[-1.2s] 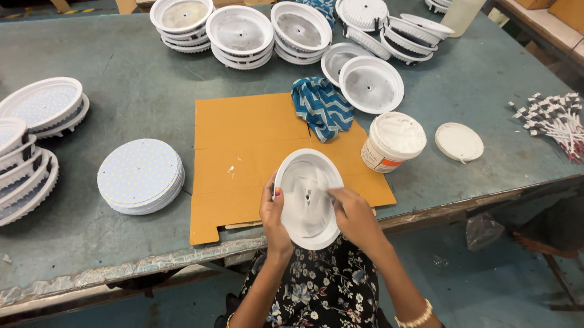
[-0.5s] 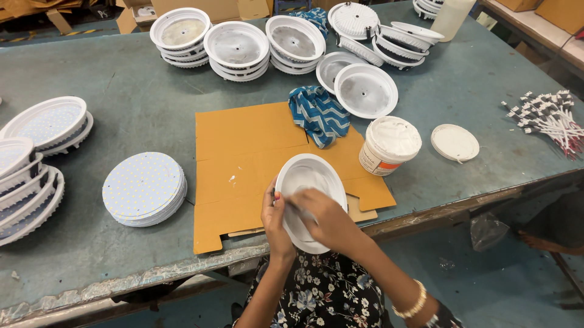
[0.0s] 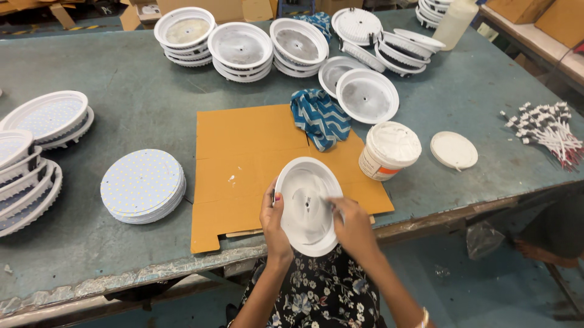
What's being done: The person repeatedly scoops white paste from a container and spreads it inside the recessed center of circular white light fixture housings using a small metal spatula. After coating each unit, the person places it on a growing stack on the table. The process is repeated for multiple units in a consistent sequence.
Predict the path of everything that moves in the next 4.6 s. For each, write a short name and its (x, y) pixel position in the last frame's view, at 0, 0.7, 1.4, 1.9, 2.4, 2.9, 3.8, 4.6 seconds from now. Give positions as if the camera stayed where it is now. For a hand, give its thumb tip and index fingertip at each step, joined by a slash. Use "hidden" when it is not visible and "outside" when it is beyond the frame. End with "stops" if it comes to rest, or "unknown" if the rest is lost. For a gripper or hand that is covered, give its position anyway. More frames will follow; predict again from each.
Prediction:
white round light housing: (308, 205) (304, 205) (296, 200) stops
small metal spatula: (329, 207) (311, 227) (349, 198) (413, 135) (401, 139) (396, 137) (419, 138) (398, 130)
round LED board with metal back: (141, 181) (141, 181) (141, 181) (140, 181) (89, 158) (198, 207) (194, 207) (221, 204)
left hand: (279, 194)/(283, 178) (275, 193)/(278, 179) (218, 154)/(163, 133) (184, 169)/(142, 150) (110, 134)/(56, 124) (138, 221)/(177, 175) (144, 221)/(175, 183) (173, 212)/(207, 178)
right hand: (335, 210)/(328, 199) (320, 234)/(308, 222) (348, 198)/(347, 193) (410, 138)/(414, 128) (400, 144)/(395, 129) (391, 139)/(393, 121) (416, 137)/(426, 129) (391, 130)/(401, 119)

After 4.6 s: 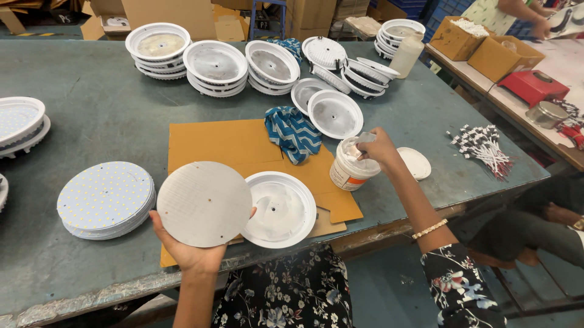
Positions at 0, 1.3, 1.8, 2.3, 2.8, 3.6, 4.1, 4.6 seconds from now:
small metal spatula: (363, 144) (273, 187) (305, 206) (288, 213) (314, 198) (321, 196) (315, 206) (304, 218)
round LED board with metal back: (204, 204) (281, 207) (279, 208) (280, 216) (286, 211) (289, 208) stops
left hand: (151, 216)/(184, 185) (249, 208)/(273, 191) (251, 208)/(278, 196) (259, 213)/(283, 206) (277, 224)/(286, 192) (285, 220)/(296, 189) (287, 211)/(297, 189) (272, 203)/(299, 202)
right hand: (358, 144)/(366, 134) (285, 216)/(276, 190) (310, 212)/(297, 192) (297, 220)/(284, 206) (308, 199)/(311, 198) (315, 197)/(314, 196) (307, 208)/(308, 200) (309, 224)/(301, 210)

